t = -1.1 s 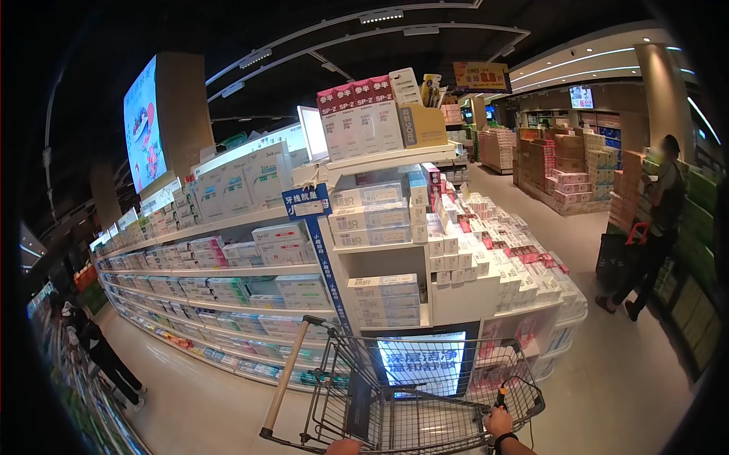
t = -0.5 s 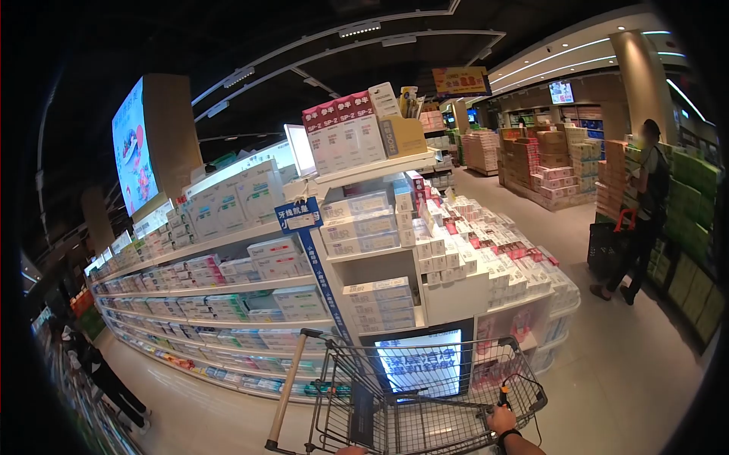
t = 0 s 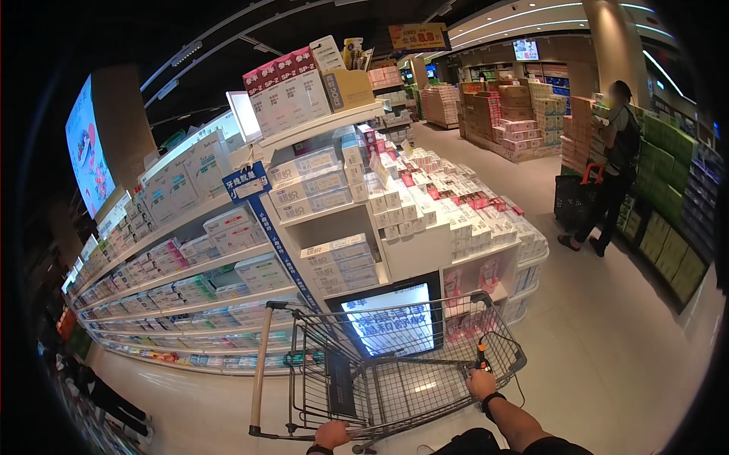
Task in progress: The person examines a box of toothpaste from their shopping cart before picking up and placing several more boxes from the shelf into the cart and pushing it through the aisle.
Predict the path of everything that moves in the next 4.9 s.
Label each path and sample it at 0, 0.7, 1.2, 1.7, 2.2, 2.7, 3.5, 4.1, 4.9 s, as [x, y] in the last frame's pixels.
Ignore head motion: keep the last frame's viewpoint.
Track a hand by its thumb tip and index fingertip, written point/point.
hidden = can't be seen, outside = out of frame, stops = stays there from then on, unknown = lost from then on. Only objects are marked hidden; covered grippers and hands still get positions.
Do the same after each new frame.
metal wire shopping cart: [385, 364] [442, 377] [487, 376] [495, 368] [528, 350] [543, 344] [545, 346] [563, 336] [596, 332]
left hand: [358, 436]/[346, 429] [397, 454]/[384, 445] [486, 444]/[476, 437] [517, 436]/[504, 433] [546, 419]/[534, 420] [570, 401]/[558, 401] [570, 403]/[556, 402] [602, 371]/[585, 380] [633, 347]/[622, 353]
right hand: [469, 379]/[473, 378] [504, 382]/[505, 381] [539, 379]/[539, 378] [559, 363]/[559, 362] [578, 344]/[576, 344] [591, 330]/[588, 331] [590, 332]/[588, 333] [605, 326]/[602, 329] [622, 306]/[619, 307]

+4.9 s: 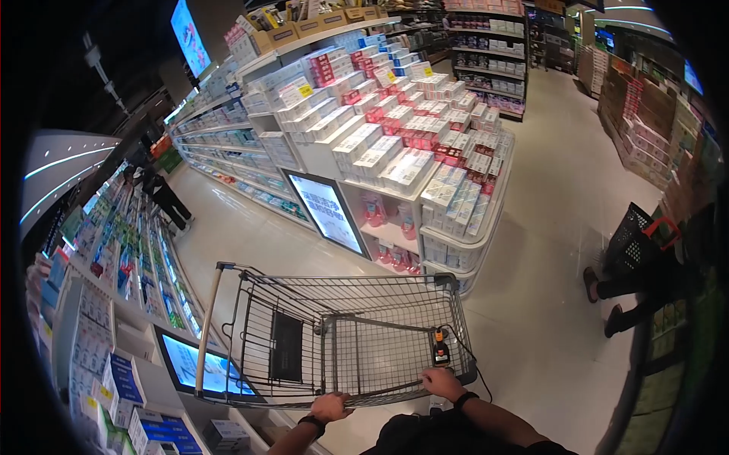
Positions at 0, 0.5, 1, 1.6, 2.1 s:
metal wire shopping cart: [339, 338] [327, 347] [342, 353] [357, 355] [354, 346]
left hand: [354, 410]/[348, 398] [357, 415]/[352, 403] [364, 422]/[359, 408] [370, 426]/[367, 413] [366, 420]/[360, 409]
right hand: [425, 380]/[426, 378] [431, 382]/[431, 379] [439, 388]/[441, 384] [447, 391]/[447, 389] [443, 386]/[442, 384]

